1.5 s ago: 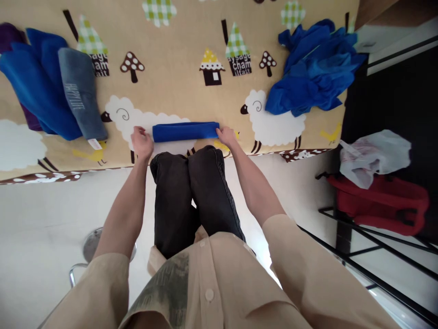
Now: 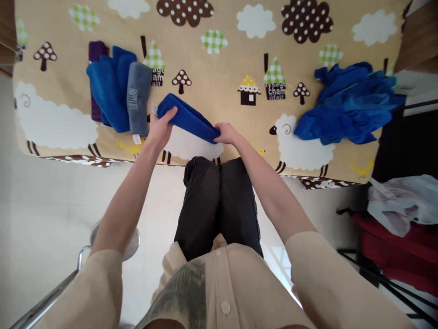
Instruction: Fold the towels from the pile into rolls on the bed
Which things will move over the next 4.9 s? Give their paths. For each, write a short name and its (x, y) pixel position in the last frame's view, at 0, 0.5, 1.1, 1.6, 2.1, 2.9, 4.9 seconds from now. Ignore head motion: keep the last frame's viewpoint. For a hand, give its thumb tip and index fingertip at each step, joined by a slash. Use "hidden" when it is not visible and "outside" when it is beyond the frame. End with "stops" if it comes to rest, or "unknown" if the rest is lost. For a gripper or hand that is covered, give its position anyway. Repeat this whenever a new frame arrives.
rolled blue towel: (188, 119) (146, 107) (144, 114) (139, 111) (141, 114) (140, 103) (145, 99)
right hand: (214, 141)/(212, 134) (156, 131)/(156, 121) (150, 132)/(152, 127) (153, 134)/(153, 127) (154, 136)/(156, 129) (157, 142)/(163, 108) (261, 158)/(260, 147)

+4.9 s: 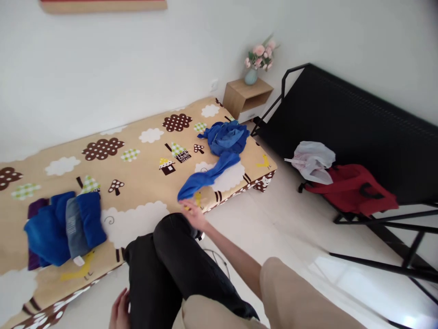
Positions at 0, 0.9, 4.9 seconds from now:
long blue towel: (207, 176) (164, 268) (129, 279)
left hand: (128, 292)/(129, 284) outside outside
right hand: (183, 210)/(179, 203) outside (247, 178)/(249, 177)

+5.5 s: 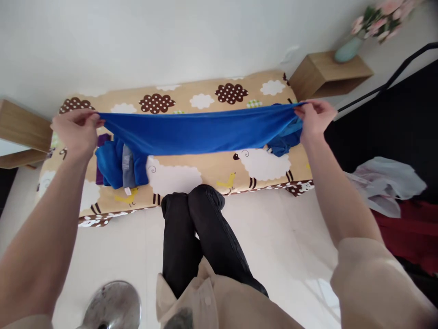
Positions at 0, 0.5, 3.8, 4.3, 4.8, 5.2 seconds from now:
long blue towel: (200, 132) (202, 150) (208, 163) (208, 163) (210, 166) (210, 166)
left hand: (98, 118)/(93, 115) (149, 171)/(150, 170) unknown
right hand: (302, 107)/(301, 103) (265, 155)/(262, 154) (253, 167)/(256, 159) stops

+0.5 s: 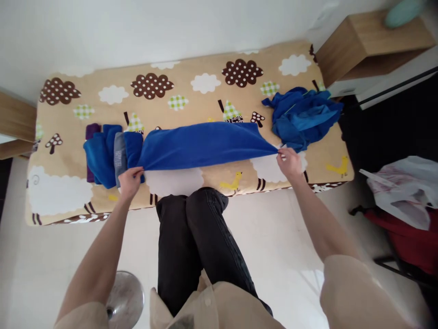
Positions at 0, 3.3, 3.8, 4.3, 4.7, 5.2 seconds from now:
long blue towel: (204, 146) (210, 159) stops
right hand: (280, 154)/(275, 152) (262, 165)/(267, 156) stops

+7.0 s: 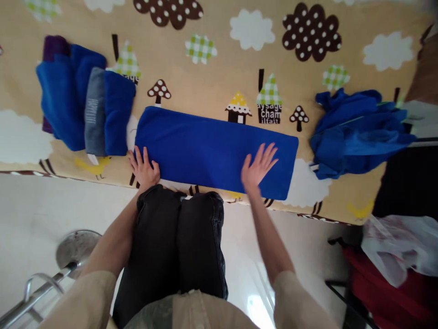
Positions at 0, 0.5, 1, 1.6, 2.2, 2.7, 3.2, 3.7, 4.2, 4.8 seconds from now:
long blue towel: (216, 153) (216, 153) (216, 153) (216, 153) (233, 153) (214, 160) stops
left hand: (155, 163)/(144, 147) (158, 160)/(153, 144) (211, 149)/(220, 138) (167, 119)/(164, 107) (152, 102)/(143, 100) (141, 178)/(136, 163) (131, 266)/(146, 256) (150, 288)/(135, 264) (158, 250)/(143, 225) (159, 237)/(152, 215)
right hand: (249, 155)/(262, 144) (222, 178)/(230, 165) (221, 179)/(228, 166) (221, 179)/(229, 166) (222, 179)/(229, 165) (238, 187)/(246, 175) (275, 277)/(264, 257) outside (197, 233)/(202, 220) (209, 183)/(206, 183)

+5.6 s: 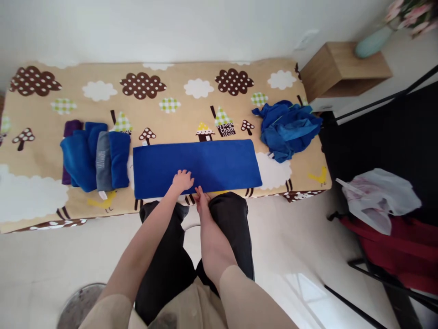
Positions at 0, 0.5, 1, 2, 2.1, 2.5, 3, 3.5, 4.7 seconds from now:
long blue towel: (197, 167) (196, 168) (194, 165) (195, 165) (194, 165) (194, 165) (186, 164) (216, 154) (185, 147)
left hand: (192, 178)/(190, 174) (199, 157)/(201, 154) (200, 146)/(202, 143) (203, 145)/(203, 143) (204, 144)/(203, 142) (200, 135)/(198, 135) (94, 67)/(89, 65) unknown
right hand: (199, 186)/(198, 189) (199, 188)/(199, 190) (202, 189)/(199, 190) (202, 189)/(200, 190) (202, 189)/(200, 190) (201, 190)/(199, 191) (260, 192)/(251, 195) unknown

